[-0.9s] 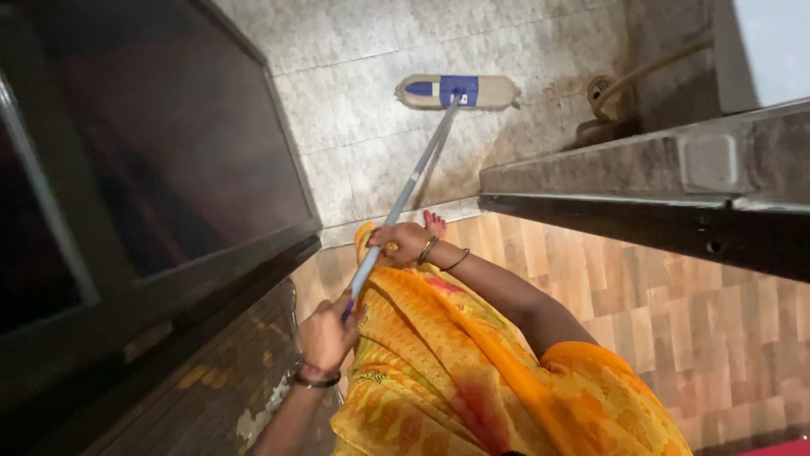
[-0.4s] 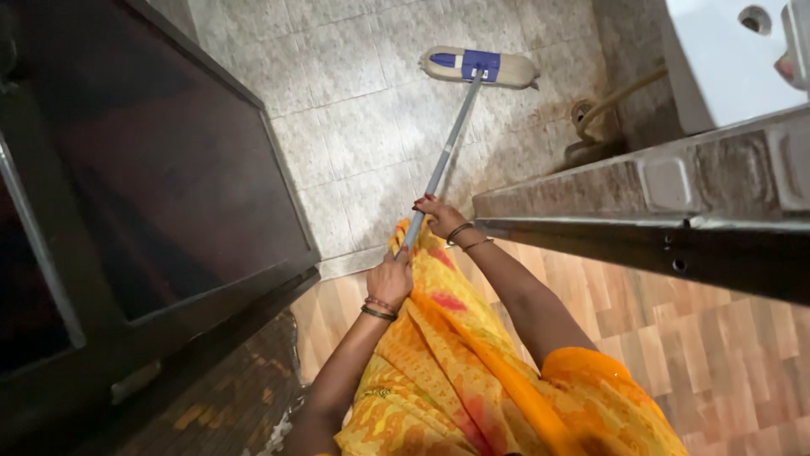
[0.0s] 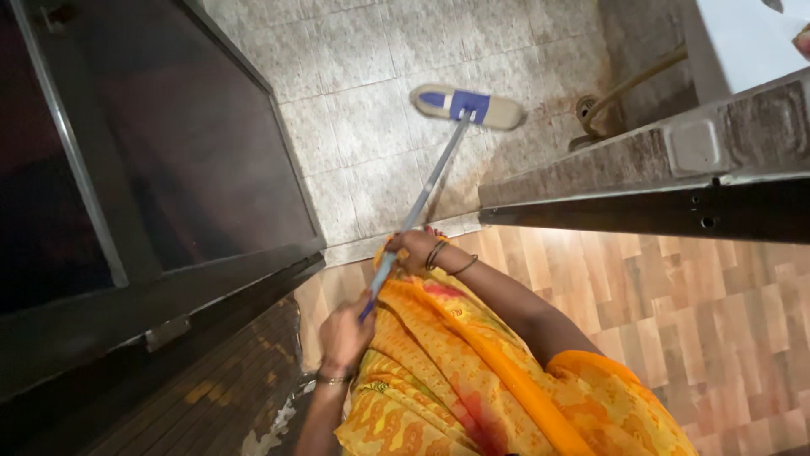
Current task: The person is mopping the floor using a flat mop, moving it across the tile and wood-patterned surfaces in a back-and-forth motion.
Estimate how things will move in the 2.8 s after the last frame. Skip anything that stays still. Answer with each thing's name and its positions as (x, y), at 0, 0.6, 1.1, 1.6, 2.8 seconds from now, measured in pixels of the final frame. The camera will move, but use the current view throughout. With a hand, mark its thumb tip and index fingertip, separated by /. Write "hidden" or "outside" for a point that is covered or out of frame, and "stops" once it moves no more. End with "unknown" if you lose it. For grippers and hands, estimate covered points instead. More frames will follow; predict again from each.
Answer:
flat mop with grey handle and blue-beige head: (433, 180) (427, 192) (480, 123) (482, 126) (468, 158)
left hand: (371, 311)/(370, 292) (358, 330)/(355, 315) (438, 228)/(435, 215) (438, 225)/(440, 210) (401, 276)/(405, 254)
right hand: (395, 267)/(387, 253) (395, 280)/(380, 268) (450, 212)/(438, 187) (456, 200)/(448, 178) (424, 227)/(422, 217)

